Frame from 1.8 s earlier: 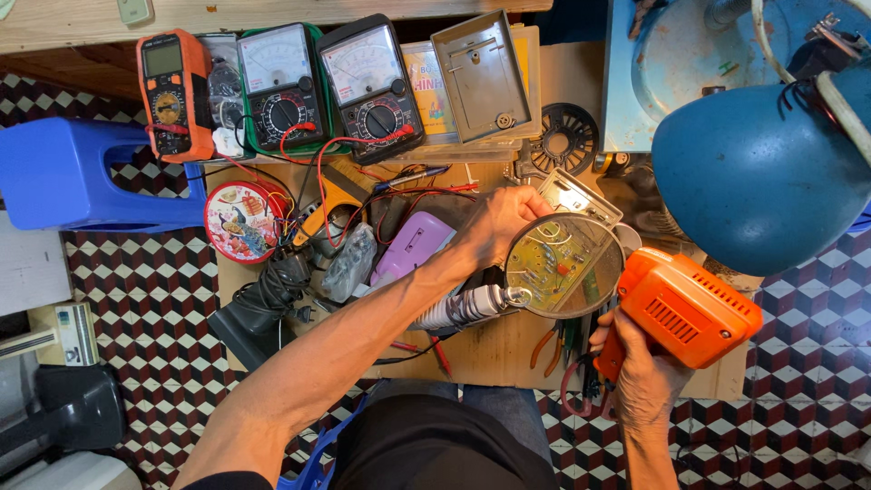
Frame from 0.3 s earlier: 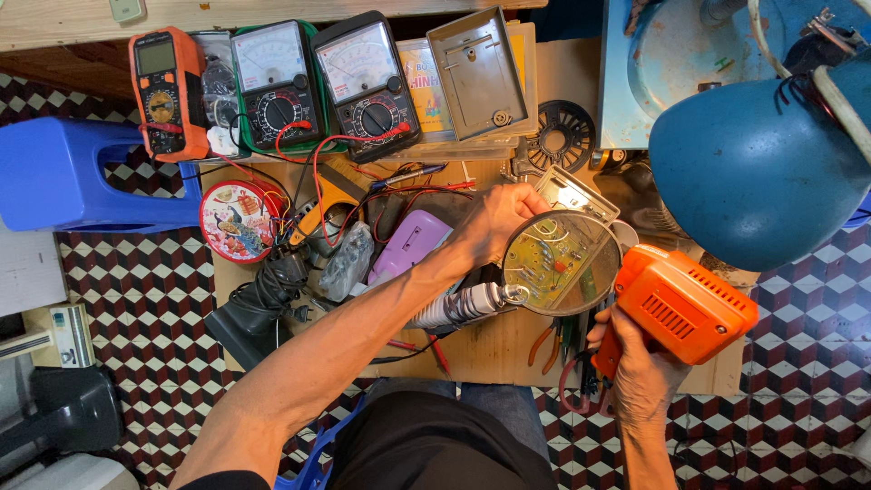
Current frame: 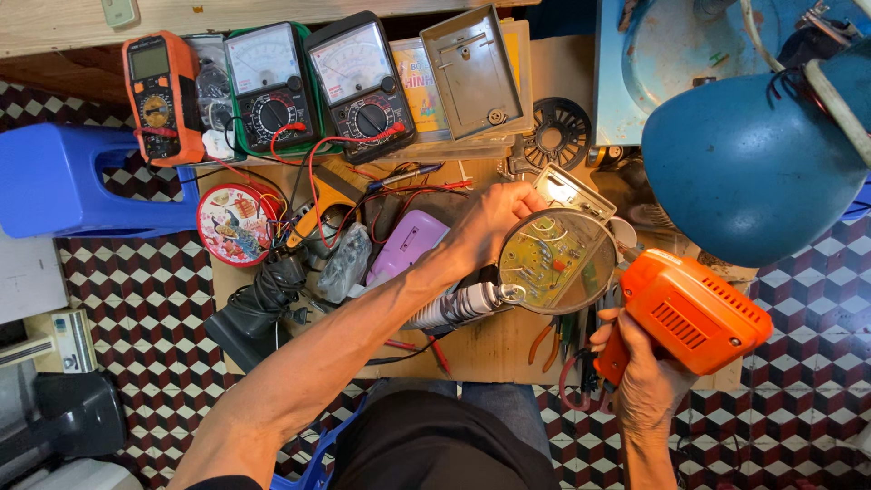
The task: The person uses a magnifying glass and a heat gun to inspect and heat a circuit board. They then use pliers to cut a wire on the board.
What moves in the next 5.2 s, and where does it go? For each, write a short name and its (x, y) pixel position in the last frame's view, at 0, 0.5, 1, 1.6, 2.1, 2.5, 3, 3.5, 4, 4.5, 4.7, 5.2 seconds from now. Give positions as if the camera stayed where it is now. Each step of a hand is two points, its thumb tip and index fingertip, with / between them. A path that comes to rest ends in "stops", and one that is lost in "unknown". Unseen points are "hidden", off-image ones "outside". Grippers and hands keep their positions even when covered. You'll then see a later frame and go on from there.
orange soldering gun: (685, 314) (680, 326) (669, 327) (665, 319) (675, 322) (665, 321) (644, 325) (652, 333) (649, 327) stops
right hand: (626, 313)/(635, 297) (622, 324)/(630, 308) (612, 323)/(617, 311) (607, 318)/(613, 306) (617, 320)/(622, 307) (608, 321)/(612, 308) (588, 320)/(598, 306) (596, 323)/(600, 314) (631, 334)/(602, 311) (588, 323)/(600, 310) stops

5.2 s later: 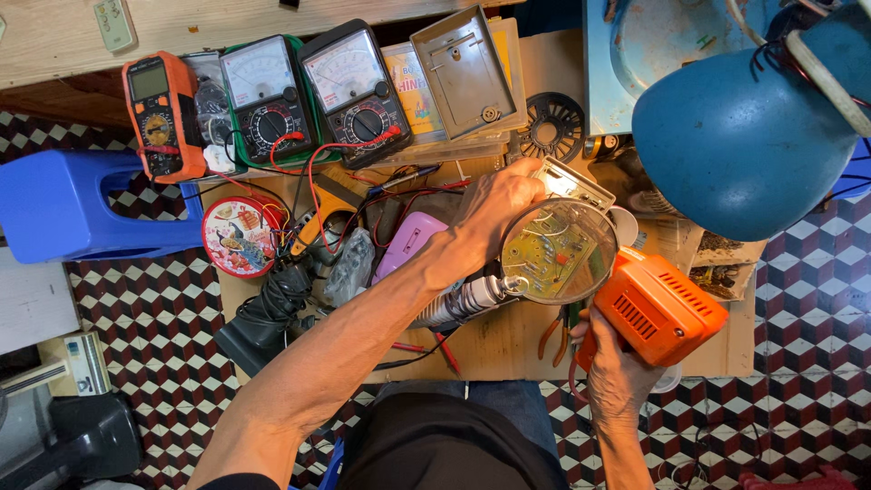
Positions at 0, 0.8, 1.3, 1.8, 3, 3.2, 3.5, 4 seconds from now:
orange soldering gun: (653, 309) (662, 319) (664, 320) (666, 326) (668, 333) (662, 330) (664, 328) (722, 376)
left hand: (543, 215)/(529, 211) (531, 245)/(544, 206) (523, 240)/(537, 214) (529, 231)/(539, 211) (535, 242)/(529, 218) (537, 238)/(530, 220) (538, 239)/(538, 217) (543, 229)/(542, 212)
right hand: (591, 310)/(605, 298) (606, 316)/(613, 304) (603, 320)/(610, 307) (606, 325)/(611, 310) (609, 328)/(622, 311) (604, 326)/(619, 307) (608, 324)/(616, 310) (659, 358)/(685, 353)

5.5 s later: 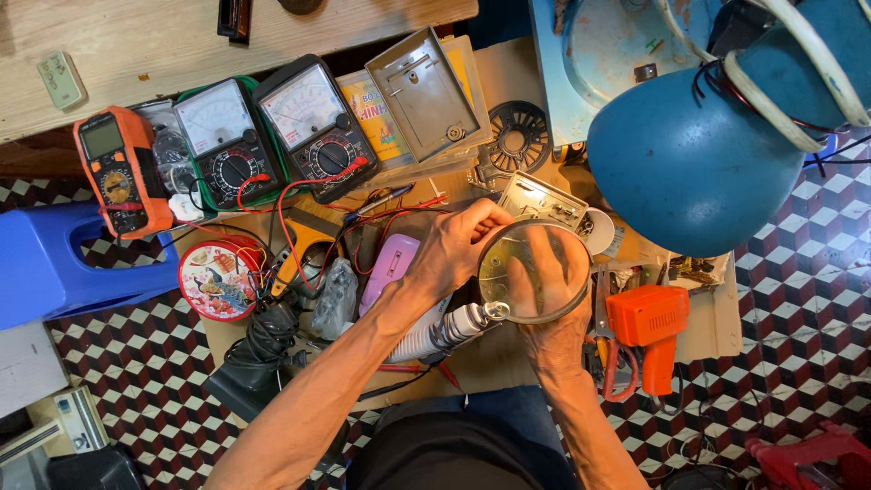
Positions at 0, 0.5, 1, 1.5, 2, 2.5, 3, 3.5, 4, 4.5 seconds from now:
left hand: (508, 231)/(506, 223) (515, 248)/(518, 225) (510, 247)/(515, 231) (516, 250)/(518, 229) (512, 230)/(513, 227) (516, 257)/(515, 236) (517, 258)/(517, 236) (516, 259)/(517, 243) (515, 255)/(521, 237) (518, 250)/(512, 232)
right hand: (514, 264)/(533, 230) (514, 266)/(523, 233) (512, 270)/(520, 232) (534, 265)/(533, 236) (491, 280)/(499, 242) (551, 242)/(544, 231) (541, 241)/(536, 238) (554, 233)/(537, 246) (558, 234)/(539, 237) (677, 319)/(692, 313)

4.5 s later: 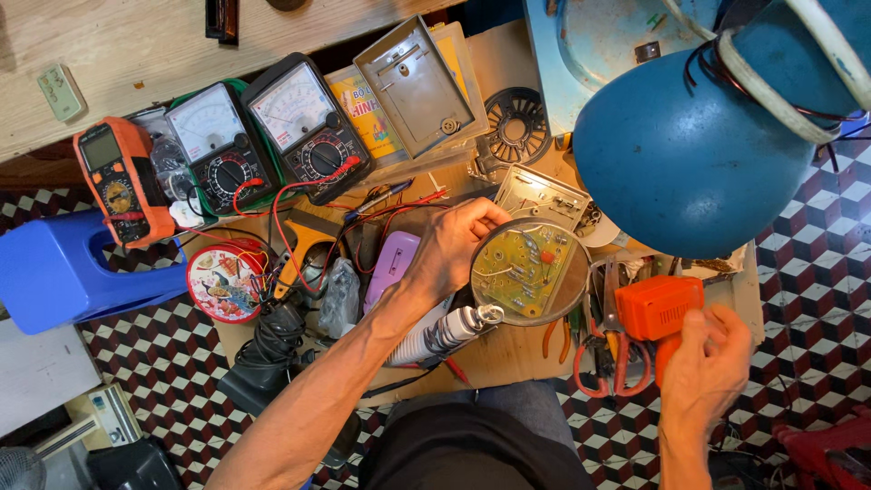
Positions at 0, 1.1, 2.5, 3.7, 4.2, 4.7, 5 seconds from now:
orange soldering gun: (660, 313) (783, 408) (723, 364) outside (655, 369) (647, 313) (642, 315)
left hand: (514, 248)/(508, 229) (517, 233)/(507, 231) (520, 229)/(507, 227) (522, 229)/(508, 230) (514, 228)/(503, 229) (520, 237)/(509, 228) (520, 241)/(507, 228)
right hand: (688, 313)/(704, 306) (691, 377)/(704, 354) (647, 346)/(643, 349) outside (599, 354)/(580, 334) (581, 313)/(583, 308) (579, 315)/(580, 311)

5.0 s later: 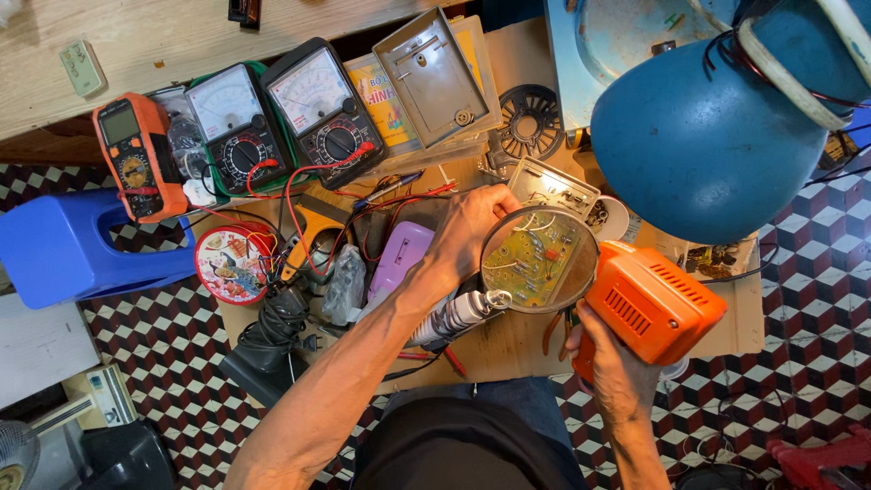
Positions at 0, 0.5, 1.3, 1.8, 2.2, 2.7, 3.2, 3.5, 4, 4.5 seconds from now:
right hand: (584, 306)/(585, 303) (579, 319)/(571, 310) (574, 305)/(568, 310) (576, 310)/(573, 309) (574, 307)/(569, 307) (574, 308)/(570, 306) (573, 308)/(570, 306) (574, 308)/(570, 304) (576, 309)/(572, 307) (573, 310)/(569, 311)

